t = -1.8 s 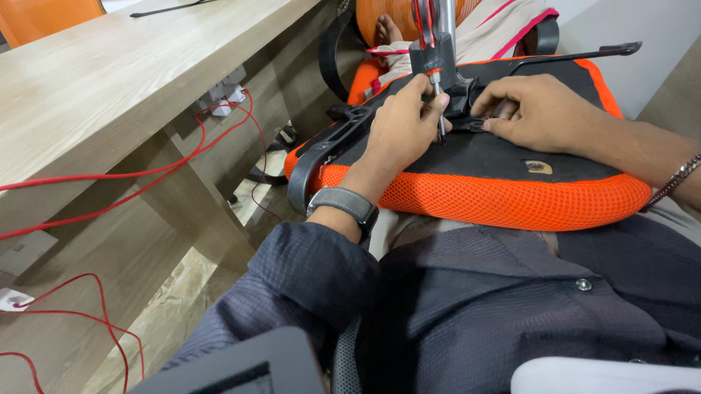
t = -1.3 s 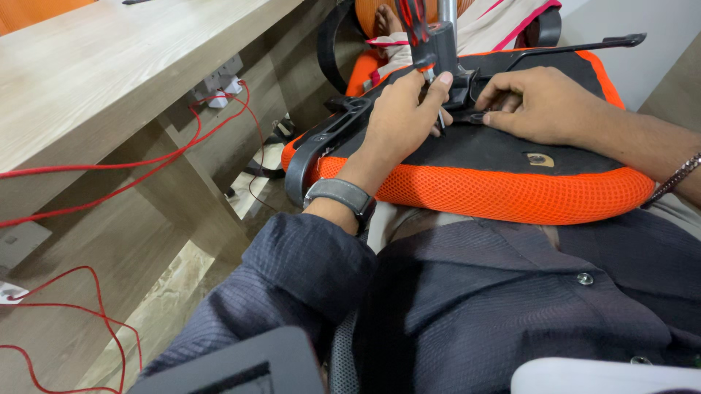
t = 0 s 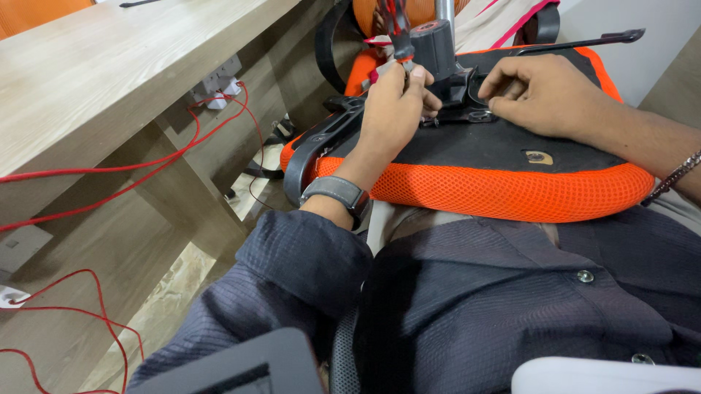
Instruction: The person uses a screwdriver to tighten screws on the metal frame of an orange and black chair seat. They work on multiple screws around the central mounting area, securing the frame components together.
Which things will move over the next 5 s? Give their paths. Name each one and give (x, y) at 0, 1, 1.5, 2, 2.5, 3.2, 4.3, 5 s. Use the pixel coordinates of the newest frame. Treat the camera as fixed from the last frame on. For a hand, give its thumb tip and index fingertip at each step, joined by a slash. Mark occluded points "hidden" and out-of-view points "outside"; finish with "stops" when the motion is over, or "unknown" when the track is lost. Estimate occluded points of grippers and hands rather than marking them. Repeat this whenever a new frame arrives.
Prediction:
red and black screwdriver: (405, 59) (366, 55) (422, 54) (464, 51) (505, 11) (513, 5) (510, 4) (538, 9)
left hand: (422, 64)/(426, 82) (376, 58)/(374, 88) (430, 62)/(434, 91) (483, 60)/(466, 86) (451, 128)/(449, 113) (481, 128)/(478, 118) (422, 114)/(412, 112) (460, 130)/(458, 122)
right hand: (495, 106)/(486, 97) (485, 115)/(482, 102) (480, 119)/(478, 112) (487, 78)/(494, 108) (516, 53)/(511, 61) (519, 48)/(518, 53) (526, 41)/(523, 47) (518, 53)/(517, 59)

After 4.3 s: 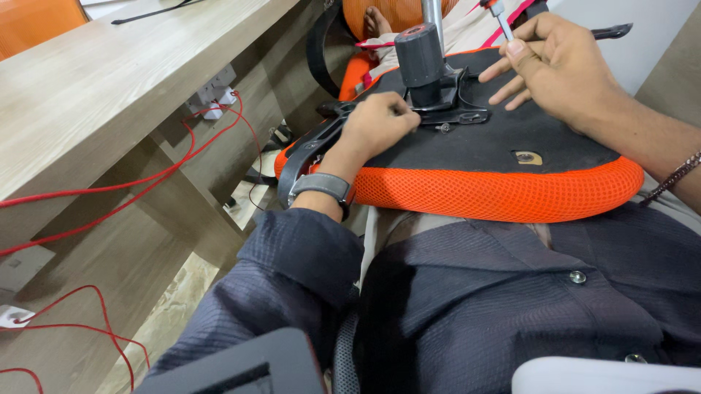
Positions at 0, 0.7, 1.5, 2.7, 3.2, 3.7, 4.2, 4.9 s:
red and black screwdriver: (494, 5) (522, 9) (535, 4) (518, 18) (514, 27) (510, 25) (508, 25) (501, 25)
small dark metal screw: (442, 128) hidden hidden (481, 113) (480, 114) hidden hidden hidden
left hand: (414, 118)/(404, 115) (451, 132)/(450, 123) (480, 98)/(471, 99) (481, 101)/(476, 102) (476, 103)/(475, 102) (484, 108)/(479, 102) (486, 115)/(476, 106) (490, 111)/(479, 101)
right hand: (512, 41)/(510, 47) (505, 53)/(505, 59) (517, 43)/(507, 57) (496, 63)/(497, 56) (492, 69)/(495, 63) (491, 72)/(494, 64) (490, 71)/(493, 67) (491, 69)/(482, 52)

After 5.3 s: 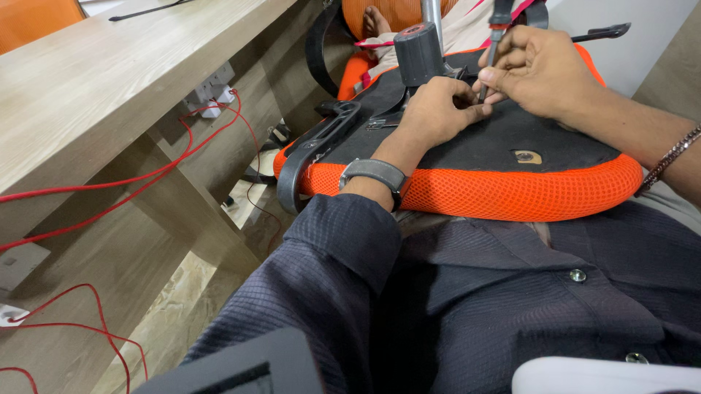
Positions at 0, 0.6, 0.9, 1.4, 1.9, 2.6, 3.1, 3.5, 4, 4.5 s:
left hand: (489, 112)/(473, 105) (484, 112)/(470, 102) (485, 110)/(471, 102) (486, 111)/(467, 108) (484, 111)/(475, 105) (486, 111)/(469, 109) (484, 115)/(472, 115) (481, 115)/(475, 111) (477, 115)/(472, 110) (512, 7)/(498, 28)
right hand: (488, 73)/(487, 66) (471, 71)/(480, 82) (476, 58)/(465, 70) (470, 74)/(483, 76) (492, 52)/(482, 61) (478, 65)/(483, 68) (483, 59)/(490, 63) (483, 62)/(490, 66) stops

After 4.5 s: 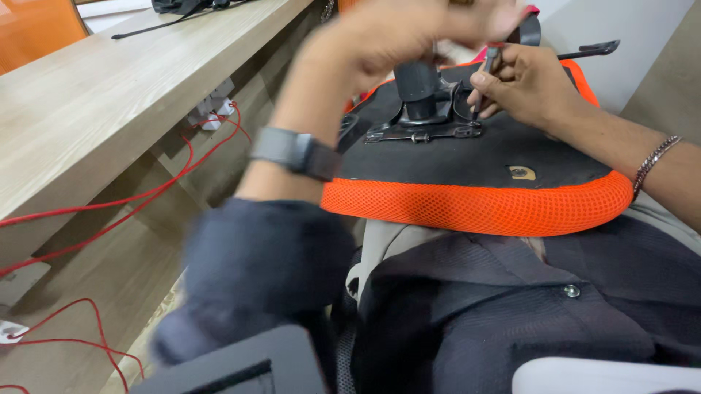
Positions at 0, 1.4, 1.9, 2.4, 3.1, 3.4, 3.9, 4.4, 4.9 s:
red and black screwdriver: (494, 47) (497, 45) (494, 46) (501, 40) (503, 11) (493, 35) outside (487, 41) (487, 41)
right hand: (478, 77)/(482, 82) (480, 77)/(481, 80) (479, 76)/(479, 78) (481, 68)/(482, 73) (470, 74)/(469, 73) (476, 79)/(470, 79) (465, 69)/(464, 68) (456, 98)/(457, 97) (480, 103)/(470, 88)

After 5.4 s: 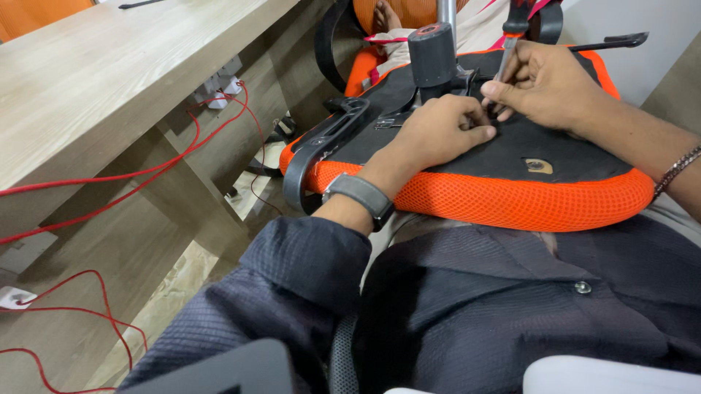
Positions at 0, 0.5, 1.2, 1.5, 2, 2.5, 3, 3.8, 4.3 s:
red and black screwdriver: (512, 36) (507, 32) (508, 36) (495, 42) (462, 48) (495, 26) (514, 27) (501, 37) (496, 37)
left hand: (492, 135)/(482, 128) (466, 127)/(460, 113) (468, 130)/(460, 117) (468, 129)/(460, 121) (462, 59)/(459, 61) (487, 126)/(473, 113) (485, 123)/(475, 112) (491, 112)/(479, 110) (484, 112)/(478, 109)
right hand: (489, 87)/(499, 87) (491, 90)/(476, 89) (490, 88)/(473, 97) (483, 94)/(488, 101) (481, 92)/(501, 95) (487, 79)/(482, 92) (486, 80)/(489, 73) (487, 78)/(481, 86) (492, 75)/(482, 70)

